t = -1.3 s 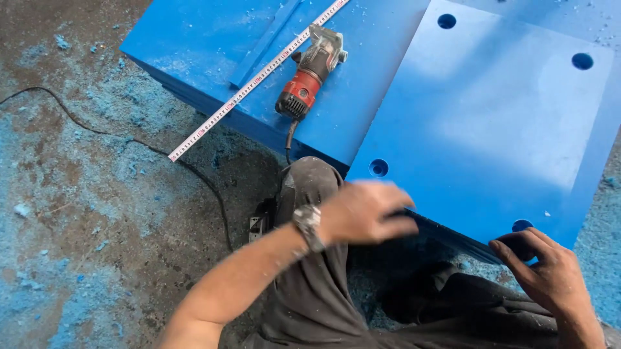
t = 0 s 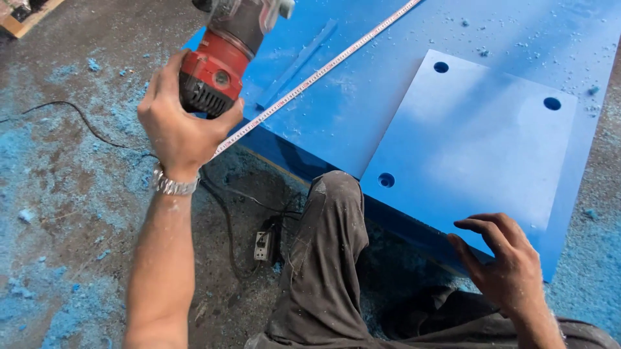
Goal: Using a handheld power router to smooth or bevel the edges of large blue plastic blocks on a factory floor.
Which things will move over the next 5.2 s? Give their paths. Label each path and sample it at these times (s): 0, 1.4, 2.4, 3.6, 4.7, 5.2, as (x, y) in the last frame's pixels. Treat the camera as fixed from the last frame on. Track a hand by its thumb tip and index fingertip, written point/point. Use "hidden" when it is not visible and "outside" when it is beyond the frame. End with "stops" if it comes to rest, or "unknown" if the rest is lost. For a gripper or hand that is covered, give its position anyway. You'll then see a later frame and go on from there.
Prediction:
red and grey corded trim router: (229, 47) outside outside outside outside (619, 307)
blue plastic plate with four corner holes: (468, 145) (547, 160) (547, 160) (547, 160) (475, 159) (471, 159)
left hand: (242, 100)/(191, 53) outside outside (400, 272)/(402, 247) (489, 170)/(493, 143) (494, 170)/(495, 142)
right hand: (449, 239)/(457, 223) (559, 313)/(611, 309) outside outside (576, 291)/outside (574, 286)/outside

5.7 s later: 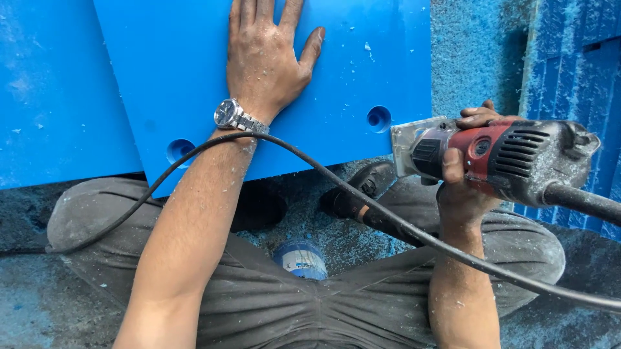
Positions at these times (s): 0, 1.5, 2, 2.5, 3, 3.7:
red and grey corded trim router: (493, 156) (496, 127) (495, 110) (493, 96) (490, 79) (486, 60)
right hand: (445, 148)/(497, 119) (445, 121)/(478, 102) (445, 105)/(480, 86) (444, 93)/(484, 68) (438, 79)/(480, 52) (434, 65)/(489, 36)

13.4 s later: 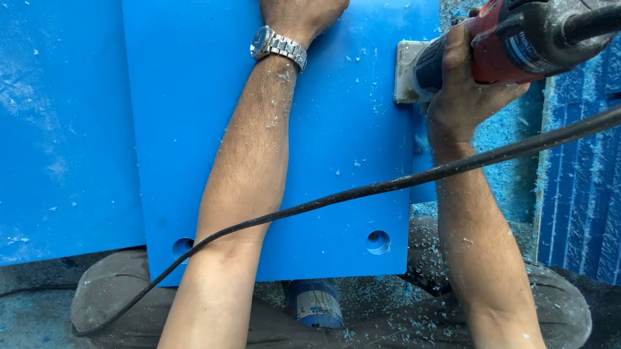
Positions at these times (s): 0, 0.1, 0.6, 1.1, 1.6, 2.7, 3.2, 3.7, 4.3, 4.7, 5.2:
red and grey corded trim router: (500, 45) (499, 44) (497, 37) (496, 30) (494, 22) outside outside (494, 18) (495, 35) outside outside
blue plastic plate with four corner holes: (274, 116) (274, 117) (275, 119) (276, 121) (277, 124) (278, 124) (279, 123) (277, 128) stops
left hand: outside/(322, 4) outside/(323, 6) outside/(325, 12) outside/(324, 13) outside/(324, 6) outside outside outside outside outside outside
right hand: (444, 53)/(503, 33) (444, 53)/(503, 33) (448, 43)/(511, 23) (443, 37)/(498, 16) (447, 23)/(486, 9) outside outside (441, 27)/(490, 8) (444, 43)/(494, 23) outside outside

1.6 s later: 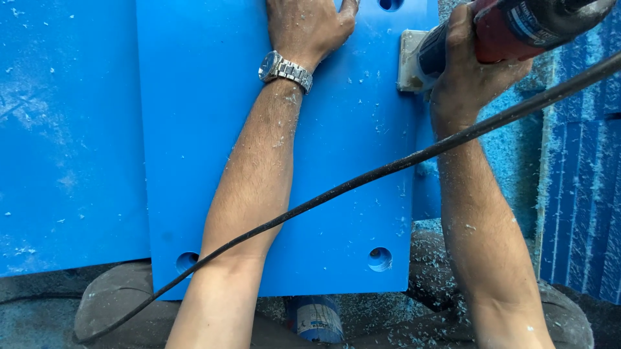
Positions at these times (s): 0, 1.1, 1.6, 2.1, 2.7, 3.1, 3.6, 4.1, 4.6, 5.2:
red and grey corded trim router: (500, 29) (500, 1) outside (500, 26) (501, 42) outside outside outside outside outside
left hand: outside/(331, 11) outside outside outside outside outside outside outside stops
right hand: (453, 30)/(492, 16) (456, 7)/outside outside (447, 33)/(496, 16) (450, 49)/(500, 30) outside outside outside outside outside

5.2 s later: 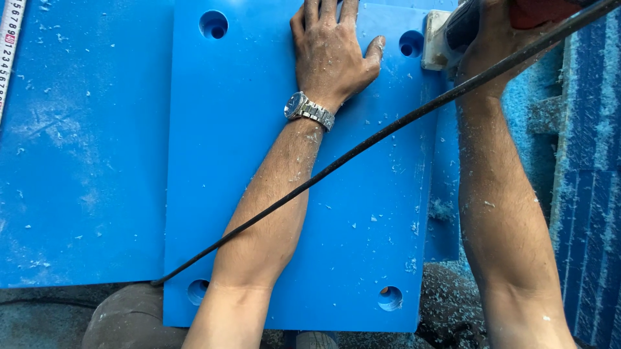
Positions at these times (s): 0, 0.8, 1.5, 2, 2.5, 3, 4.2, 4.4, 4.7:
red and grey corded trim router: (514, 12) outside outside (548, 6) (529, 79) (527, 10) outside outside (585, 333)
blue plastic plate with four corner holes: (302, 161) (303, 161) (304, 165) (302, 166) (304, 167) (299, 171) (312, 172) (308, 158) (292, 146)
left hand: (378, 40)/outside (379, 40)/outside (378, 42)/outside (378, 43)/(359, 1) (383, 42)/(366, 2) (380, 45)/(362, 3) (457, 191)/(461, 155) (444, 231)/(466, 202) (370, 261)/(418, 239)
right hand: (486, 16)/(560, 1) outside outside (520, 3)/outside (482, 79)/(533, 67) (487, 11)/outside outside outside (543, 321)/(605, 300)

